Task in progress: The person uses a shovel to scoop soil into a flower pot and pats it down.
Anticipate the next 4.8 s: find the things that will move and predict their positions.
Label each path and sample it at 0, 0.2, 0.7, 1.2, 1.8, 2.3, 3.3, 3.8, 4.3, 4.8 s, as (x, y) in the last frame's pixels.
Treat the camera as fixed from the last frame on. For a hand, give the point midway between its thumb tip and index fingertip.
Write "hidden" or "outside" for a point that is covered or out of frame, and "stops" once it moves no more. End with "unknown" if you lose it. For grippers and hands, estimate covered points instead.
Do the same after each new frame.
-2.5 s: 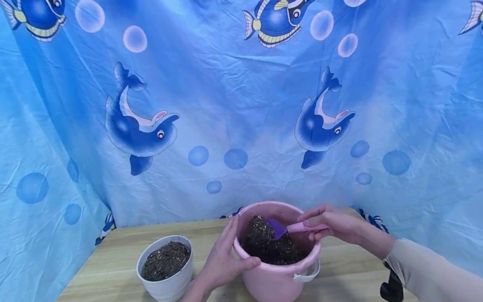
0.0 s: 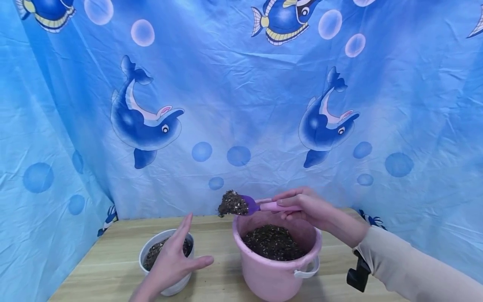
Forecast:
purple shovel with pink handle: (258, 206) (248, 209) (216, 227) (199, 240) (196, 244) (195, 243) (193, 238) (193, 234) (194, 228) (191, 230)
left hand: (196, 235) (189, 237) (165, 246) (157, 255) unknown
right hand: (269, 205) (257, 208) (229, 223) (208, 233) (200, 237) (199, 237) (191, 236) (188, 235) (195, 231) (203, 235)

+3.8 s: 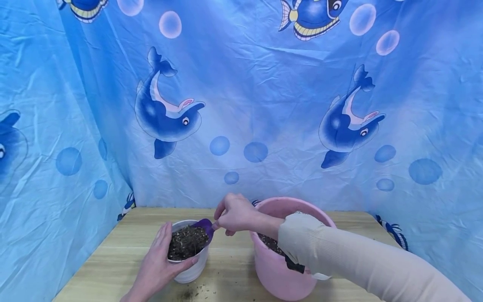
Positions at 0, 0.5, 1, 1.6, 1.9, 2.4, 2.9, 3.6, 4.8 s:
purple shovel with pink handle: (213, 226) (213, 221) (211, 223) (203, 235) (199, 232) (204, 225) (204, 223) (190, 250) (198, 248)
right hand: (208, 227) (214, 224) (222, 229) (202, 238) (200, 237) (209, 235) (203, 226) (188, 253) (191, 256)

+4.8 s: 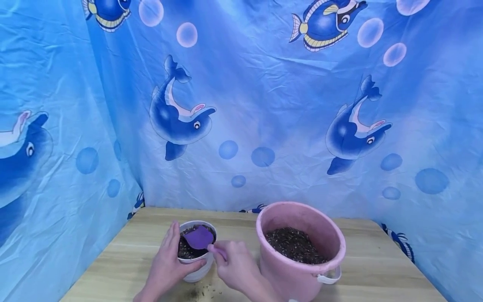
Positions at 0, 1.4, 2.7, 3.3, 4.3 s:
purple shovel with pink handle: (209, 246) (211, 246) (214, 239) (214, 243) (224, 231)
right hand: (202, 253) (206, 252) (213, 247) (213, 246) (221, 234)

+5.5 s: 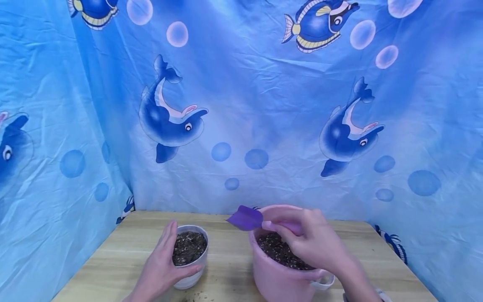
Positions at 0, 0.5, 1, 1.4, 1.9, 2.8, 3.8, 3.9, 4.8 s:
purple shovel with pink handle: (263, 224) (288, 224) (305, 227) (311, 233) (305, 236) (295, 241) stops
left hand: (182, 244) (201, 241) (214, 242) (219, 246) (221, 250) (205, 253) (198, 256) (196, 255) (172, 237)
right hand: (260, 227) (287, 231) (311, 235) (322, 237) (316, 236) (309, 239) (303, 242) (302, 241) (316, 218)

